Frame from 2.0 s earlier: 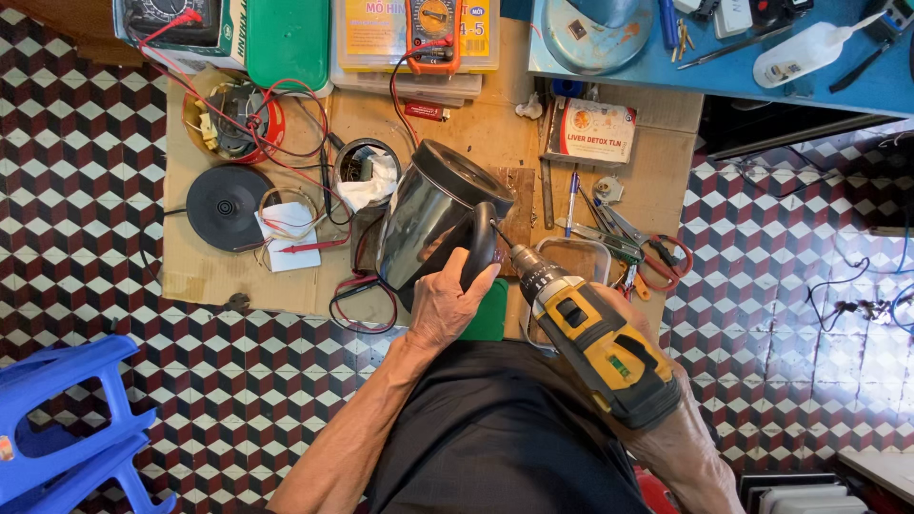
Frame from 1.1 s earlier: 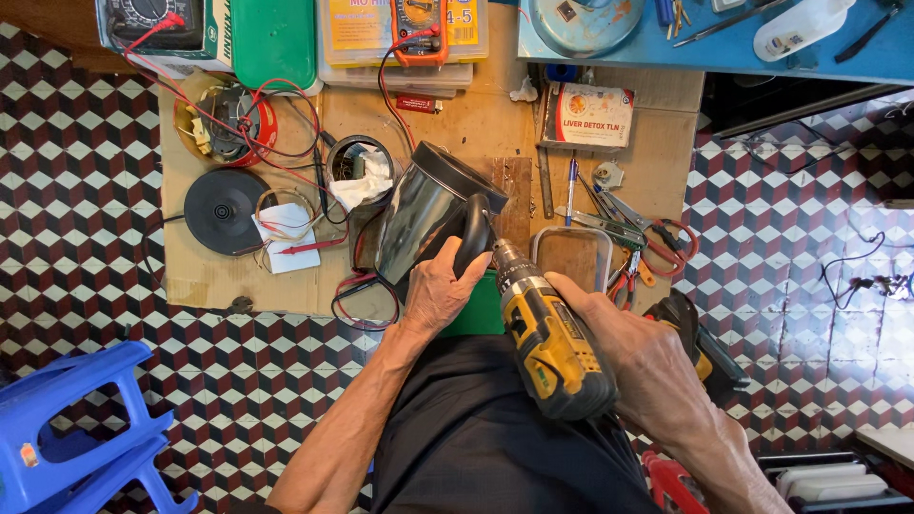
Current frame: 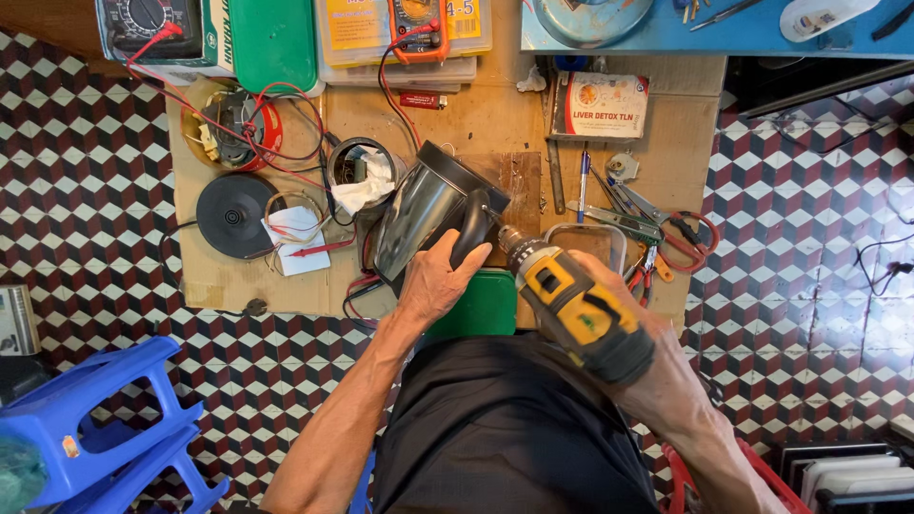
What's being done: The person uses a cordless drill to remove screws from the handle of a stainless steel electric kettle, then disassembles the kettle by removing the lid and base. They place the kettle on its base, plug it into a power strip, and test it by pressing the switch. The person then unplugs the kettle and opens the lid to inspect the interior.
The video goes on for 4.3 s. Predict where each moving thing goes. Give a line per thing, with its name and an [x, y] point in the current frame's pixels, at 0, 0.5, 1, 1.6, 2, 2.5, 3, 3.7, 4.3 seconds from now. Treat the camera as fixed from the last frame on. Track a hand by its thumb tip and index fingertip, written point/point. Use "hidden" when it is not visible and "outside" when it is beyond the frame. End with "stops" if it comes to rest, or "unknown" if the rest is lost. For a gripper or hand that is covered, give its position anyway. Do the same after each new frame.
yellow and black cordless drill: [583, 311] [620, 298] [652, 291] [634, 293] [630, 296] [625, 300] [623, 302] [658, 255] [670, 231]
stainless steel electric kettle: [436, 220] [435, 219] [433, 219] [461, 220] [463, 220] [465, 218] [466, 219] [468, 179] [470, 164]
left hand: [486, 249]/[461, 260] [483, 247]/[458, 256] [469, 211]/[452, 197] [456, 168]/[485, 182] [464, 171]/[482, 191] [472, 173]/[481, 188] [472, 174]/[485, 190] [470, 157]/[467, 176] [487, 161]/[476, 190]
right hand: [563, 347]/[571, 270] [574, 333]/[577, 298] [607, 308]/[603, 285] [591, 312]/[587, 292] [588, 318]/[585, 298] [579, 319]/[577, 303] [582, 327]/[581, 310] [622, 262]/[612, 236] [625, 247]/[617, 232]

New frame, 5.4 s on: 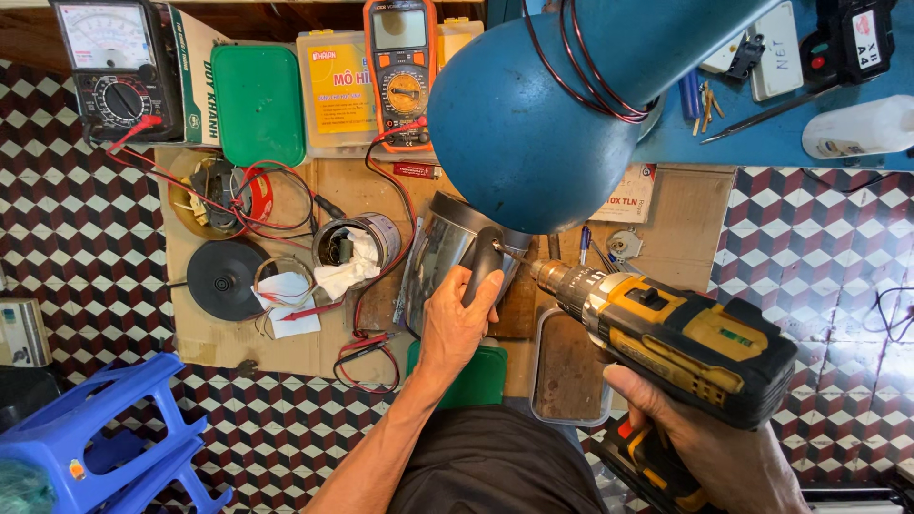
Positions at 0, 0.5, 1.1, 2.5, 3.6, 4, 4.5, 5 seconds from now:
yellow and black cordless drill: [674, 350] [664, 344] [634, 339] [593, 318] [586, 306] [588, 348] [801, 325] [705, 217]
left hand: [498, 278]/[491, 291] [502, 280]/[493, 293] [502, 281]/[494, 293] [499, 271]/[493, 290] [501, 268]/[496, 285] [503, 268]/[494, 288] [503, 292]/[491, 297] [468, 276]/[460, 282]
right hand: [616, 375]/[626, 378] [625, 399]/[617, 373] [622, 402]/[578, 356] [606, 356]/[607, 315] [599, 357]/[594, 233] [616, 375]/[613, 259] [778, 307]/[761, 296] [703, 200]/[681, 207]

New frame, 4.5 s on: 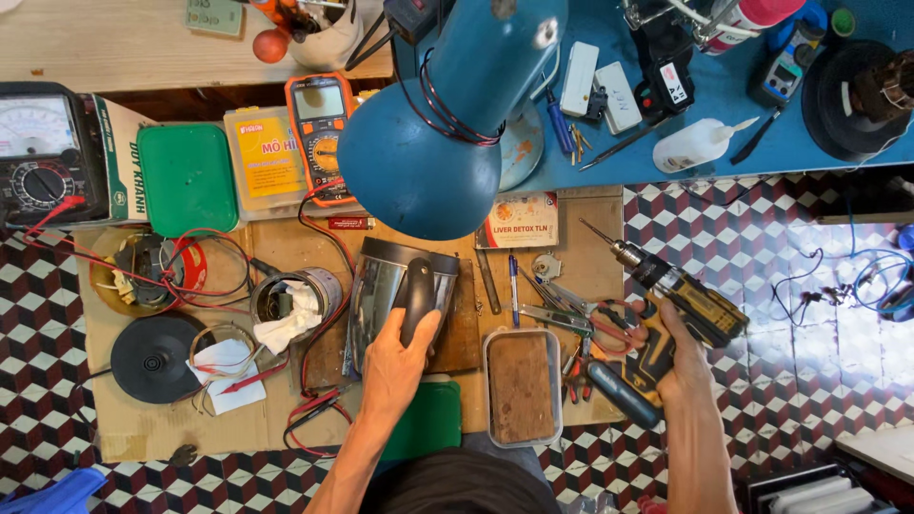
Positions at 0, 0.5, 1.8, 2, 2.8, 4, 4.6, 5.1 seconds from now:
yellow and black cordless drill: [674, 311] [600, 240] [613, 243] stops
stainless steel electric kettle: [401, 303] [395, 303] [405, 314] [406, 338] [405, 348] stops
left hand: [431, 316]/[423, 326] [397, 305]/[392, 315] [417, 439]/[409, 419] [376, 396]/[336, 345] [403, 403]/[349, 334] [398, 408]/[354, 337] [396, 406]/[354, 336] [401, 402]/[359, 331]
right hand: [662, 303]/[650, 297] [598, 228]/[584, 236] [480, 373]/[491, 335] [490, 393]/[491, 349] [498, 378]/[481, 354] [485, 379]/[480, 357] [498, 384]/[484, 355] [499, 384]/[485, 357]

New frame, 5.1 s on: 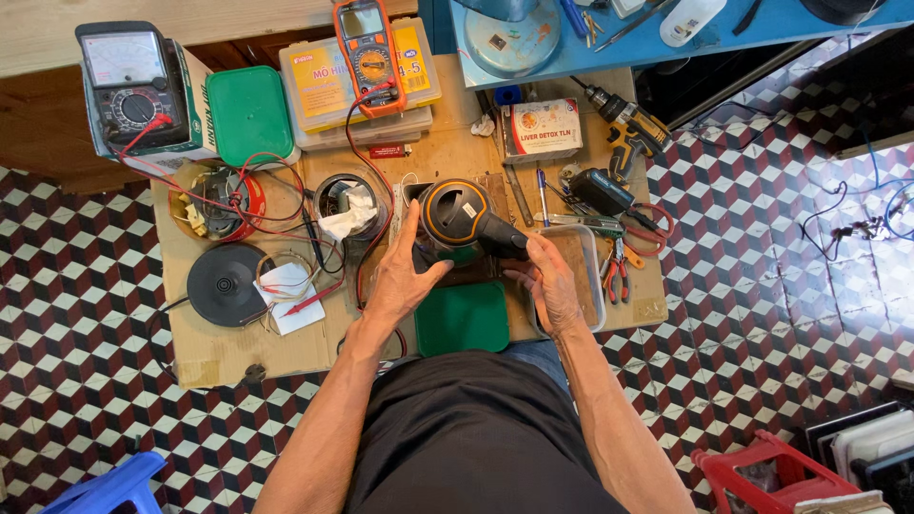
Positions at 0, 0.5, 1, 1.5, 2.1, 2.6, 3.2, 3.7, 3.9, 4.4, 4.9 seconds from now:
left hand: [451, 267]/[413, 200] [450, 270]/[413, 201] [448, 269]/[410, 204] [455, 268]/[413, 201] [479, 246]/[453, 211] [489, 247]/[485, 215] [507, 269]/[505, 258] [451, 270]/[448, 253] [485, 265]/[467, 224] [501, 272]/[473, 200] [415, 301]/[398, 278]
right hand: [536, 245]/[521, 235] [531, 249]/[519, 239] [524, 246]/[514, 238] [528, 242]/[520, 240] [555, 241]/[521, 238] [561, 239]/[521, 235] [558, 244]/[521, 239] [559, 245]/[521, 242] [558, 245]/[521, 242] [558, 245]/[523, 242] [515, 265]/[525, 240]

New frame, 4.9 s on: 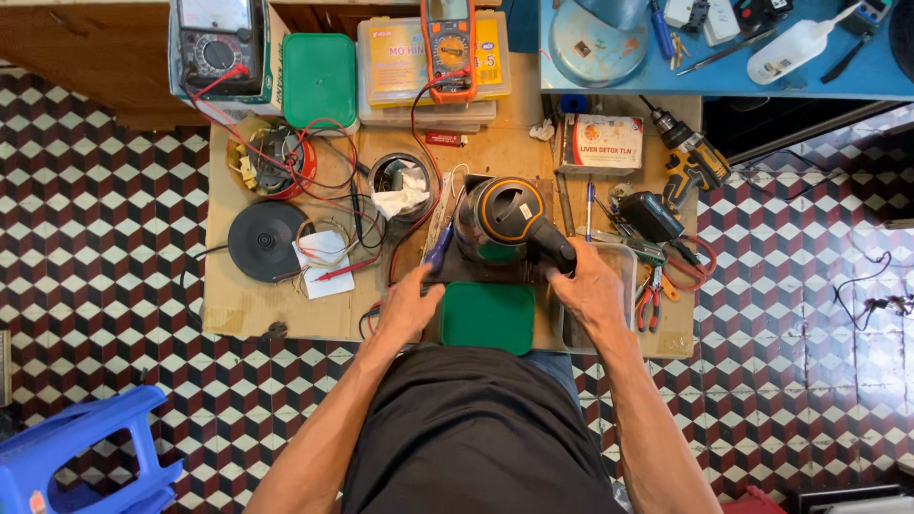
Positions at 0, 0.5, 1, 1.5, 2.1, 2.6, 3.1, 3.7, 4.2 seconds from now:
stainless steel electric kettle: [501, 218] [556, 205] [557, 199] [529, 231] [442, 341] [446, 335] [456, 340] [575, 348] [716, 303]
round black kettle base: [269, 238] [269, 238] [269, 238] [269, 238] [280, 251] [247, 265] [222, 274] [207, 315] [417, 129]
left hand: [442, 285]/[428, 260] [461, 337]/[445, 326] [457, 319]/[449, 309] [267, 330]/[259, 320] [273, 255]/[251, 236] [237, 267]/[231, 258] [206, 270]/[216, 271] [181, 292]/[207, 289] [324, 206]/[344, 198]
right hand: [550, 267]/[564, 245] [589, 273]/[596, 263] [575, 271]/[581, 250] [549, 313]/[564, 271] [458, 393]/[482, 372] [440, 415]/[457, 410] [442, 417]/[456, 415] [550, 435]/[563, 437] [707, 382]/[708, 389]

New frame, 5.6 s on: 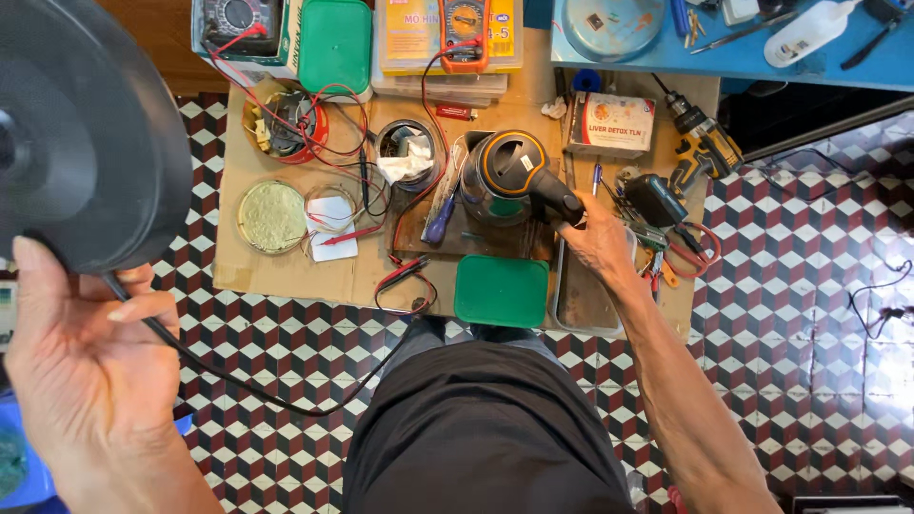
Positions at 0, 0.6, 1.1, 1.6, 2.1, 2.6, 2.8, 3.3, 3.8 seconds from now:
stainless steel electric kettle: [506, 176] [501, 173] [501, 173] [501, 173] [501, 173] [513, 165] [508, 139] [183, 160] [231, 220]
round black kettle base: [57, 128] [303, 202] [370, 248] [374, 236] [384, 235] stops
plastic box with green lid: [501, 291] [501, 291] [497, 287] [475, 287] [520, 320] [567, 326] [578, 289] [501, 199] [499, 207]
left hand: [33, 255]/[70, 254] [263, 228]/[266, 233] [335, 250]/[338, 244] [341, 235]/[329, 220] [575, 203]/[571, 212] [576, 203]/[571, 220] [534, 216]/[540, 218] [230, 235]/[239, 227] [238, 265]/[242, 270]
right hand: [554, 221]/[569, 194] [538, 328]/[539, 334] [519, 297]/[524, 296] [501, 295]/[499, 296] [547, 333]/[547, 332] [594, 350]/[594, 349] [604, 314]/[610, 313] [524, 217]/[521, 215] [456, 260]/[469, 253]

